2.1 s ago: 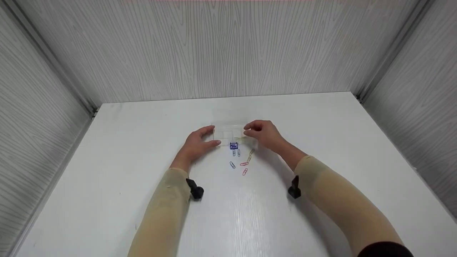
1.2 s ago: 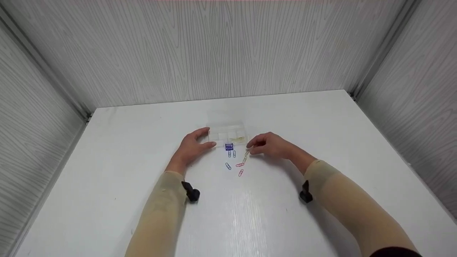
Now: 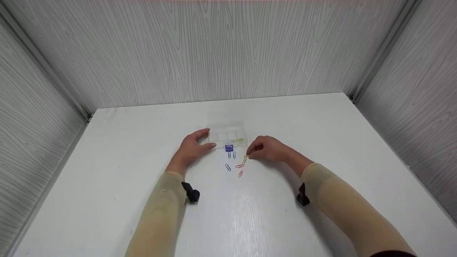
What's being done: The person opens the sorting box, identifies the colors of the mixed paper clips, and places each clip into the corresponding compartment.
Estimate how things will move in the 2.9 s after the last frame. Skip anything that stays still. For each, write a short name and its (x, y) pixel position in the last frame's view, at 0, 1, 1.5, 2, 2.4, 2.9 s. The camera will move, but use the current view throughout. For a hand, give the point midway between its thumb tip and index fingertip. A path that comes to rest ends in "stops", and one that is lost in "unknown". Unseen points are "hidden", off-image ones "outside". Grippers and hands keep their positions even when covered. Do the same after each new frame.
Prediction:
right hand: (245, 153) (246, 153) (246, 153) (246, 153) (246, 151) (245, 143)

